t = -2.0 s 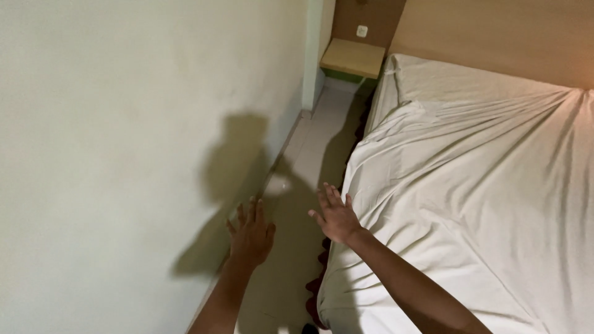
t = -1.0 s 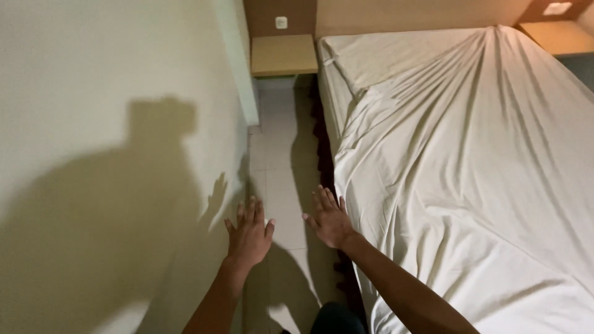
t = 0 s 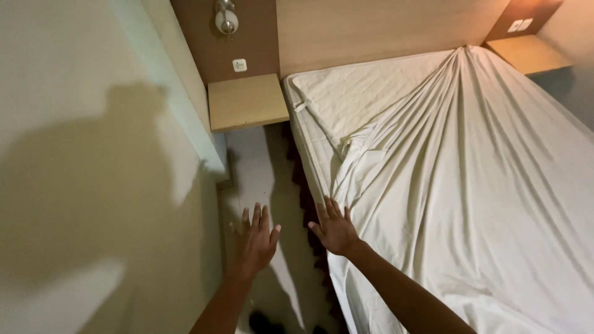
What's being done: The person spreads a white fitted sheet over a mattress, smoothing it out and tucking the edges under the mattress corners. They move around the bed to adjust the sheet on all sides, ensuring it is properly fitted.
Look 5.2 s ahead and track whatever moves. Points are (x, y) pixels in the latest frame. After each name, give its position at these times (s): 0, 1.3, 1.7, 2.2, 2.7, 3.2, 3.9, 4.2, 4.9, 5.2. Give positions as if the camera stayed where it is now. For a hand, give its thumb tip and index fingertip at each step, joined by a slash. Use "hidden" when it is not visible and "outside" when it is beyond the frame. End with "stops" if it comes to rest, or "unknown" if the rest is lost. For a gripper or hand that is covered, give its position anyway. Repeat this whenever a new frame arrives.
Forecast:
quilted mattress pad: (357, 97) (357, 97) (357, 97) (357, 97) (357, 97) (357, 97) (357, 97) (357, 97) (351, 98) (344, 99)
left hand: (277, 226)/(263, 207) (276, 99)/(271, 88) (291, 82)/(287, 70) (319, 69)/(323, 59) (330, 81)/(339, 73) (315, 107)/(325, 102) (321, 109)/(329, 104) (320, 118)/(328, 114) (342, 141)/(349, 134) (334, 139)/(336, 138)
right hand: (310, 223)/(320, 202) (299, 109)/(313, 100) (308, 87)/(322, 82) (332, 76)/(350, 79) (338, 90)/(357, 94) (320, 116)/(338, 122) (325, 116)/(342, 122) (322, 127)/(338, 132) (342, 147)/(353, 145) (336, 147)/(342, 147)

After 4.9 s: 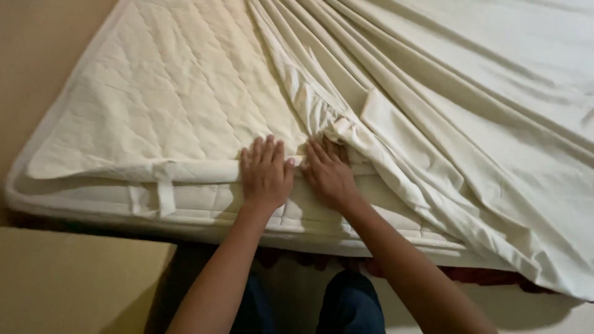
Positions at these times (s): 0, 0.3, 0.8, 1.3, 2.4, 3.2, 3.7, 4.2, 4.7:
white fitted sheet: (469, 107) (469, 107) (469, 107) (469, 107) (469, 107) (469, 107) (469, 107) (468, 138) (481, 161)
quilted mattress pad: (176, 93) (173, 106) (171, 110) (173, 109) (172, 122) (179, 116) (173, 118) (182, 136) (200, 147)
left hand: (291, 159)/(278, 139) (288, 172)/(283, 168) (286, 184)/(284, 182) (287, 189)/(279, 195) (302, 170)/(293, 143) (302, 187)/(291, 156) (299, 170)/(288, 145) (336, 180)/(323, 151) (364, 214)/(348, 189)
right hand: (304, 167)/(308, 144) (302, 177)/(308, 167) (298, 191)/(304, 185) (294, 198)/(306, 201) (304, 174)/(314, 143) (307, 194)/(323, 164) (311, 173)/(326, 146) (362, 179)/(374, 164) (388, 207)/(400, 193)

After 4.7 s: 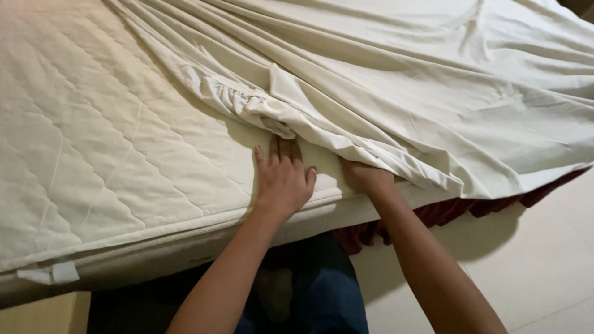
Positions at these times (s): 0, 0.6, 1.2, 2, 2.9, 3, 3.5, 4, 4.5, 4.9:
white fitted sheet: (394, 74) (396, 72) (392, 53) (389, 52) (401, 39) (404, 45) outside outside outside outside
quilted mattress pad: (116, 153) (137, 160) (172, 167) (189, 162) (364, 156) stops
left hand: (313, 168)/(292, 152) (329, 154)/(309, 131) (361, 138)/(355, 129) (375, 168)/(374, 167) (389, 137)/(385, 107) (394, 135)/(388, 106) (408, 72)/(399, 49) (381, 47)/(374, 36) (383, 45)/(377, 31) (386, 49)/(380, 33)
right hand: (333, 153)/(341, 140) (356, 147)/(360, 136) (383, 132)/(385, 124) (392, 158)/(396, 156) (404, 135)/(413, 129) (406, 132)/(417, 117) (412, 75)/(425, 58) (397, 62)/(399, 49) (391, 51)/(399, 39) (391, 57)/(395, 46)

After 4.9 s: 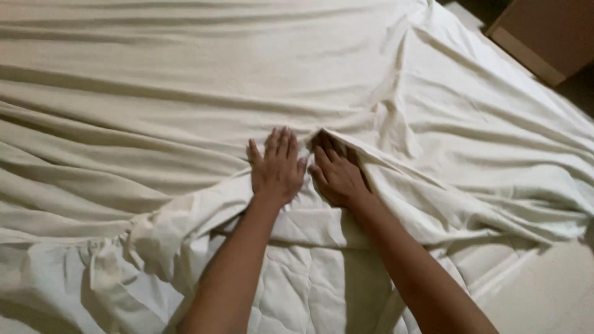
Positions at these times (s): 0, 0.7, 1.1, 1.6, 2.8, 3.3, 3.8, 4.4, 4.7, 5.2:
white fitted sheet: (292, 107) (312, 154) (312, 154) (312, 154) (312, 154) (312, 154) (334, 142) (380, 100) (371, 82) (349, 71)
quilted mattress pad: (302, 288) outside outside (270, 261) stops
left hand: (303, 158)/(292, 132) (328, 270)/(310, 233) (336, 331)/(309, 291) outside/(317, 296) outside/(323, 312) outside/(314, 321) (388, 307)/(363, 265) (478, 224)/(474, 189) (468, 190)/(456, 157) (447, 198)/(432, 165)
right hand: (310, 167)/(316, 144) (329, 265)/(327, 228) (340, 316)/(334, 270) (347, 319)/(342, 272) outside/(343, 284) outside/(336, 296) (382, 295)/(385, 249) (472, 212)/(481, 181) (475, 180)/(472, 153) (454, 181)/(456, 155)

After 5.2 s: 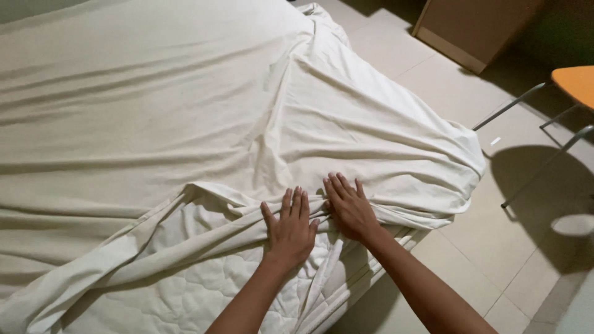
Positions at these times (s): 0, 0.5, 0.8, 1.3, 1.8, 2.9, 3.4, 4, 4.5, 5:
white fitted sheet: (209, 130) (233, 122) (252, 114) (241, 97) (240, 99) (292, 157) (300, 157) (353, 136) (396, 127) (390, 127)
left hand: (316, 220)/(303, 193) (344, 207)/(331, 184) (355, 204)/(340, 181) (347, 196)/(337, 171) (357, 199)/(346, 174) (366, 214)/(342, 195) (374, 213)/(350, 192) (432, 210)/(422, 178) (475, 199)/(468, 168) (461, 166)/(456, 147)
right hand: (327, 202)/(327, 178) (344, 207)/(338, 182) (353, 214)/(348, 185) (349, 196)/(350, 170) (360, 194)/(358, 170) (366, 209)/(364, 183) (379, 214)/(380, 177) (435, 211)/(430, 177) (474, 198)/(485, 168) (494, 130)/(493, 121)

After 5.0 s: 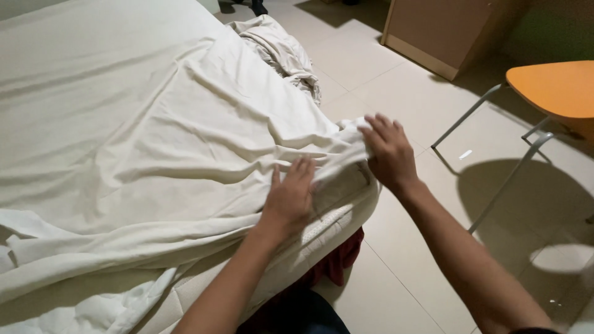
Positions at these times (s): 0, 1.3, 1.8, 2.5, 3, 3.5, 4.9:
white fitted sheet: (148, 135) (99, 162) (39, 210) stops
quilted mattress pad: (84, 315) (84, 315) (84, 315) outside outside outside outside
left hand: (312, 184)/(312, 160) (248, 202)/(242, 177) (266, 238)/(243, 213) (219, 304)/(192, 276) outside/(163, 301) outside/(164, 315) (257, 246)/(241, 215)
right hand: (363, 140)/(360, 128) (257, 172)/(257, 145) (267, 228)/(258, 197) (264, 266)/(246, 232) (265, 264)/(250, 249) (262, 278)/(248, 259) (264, 218)/(265, 190)

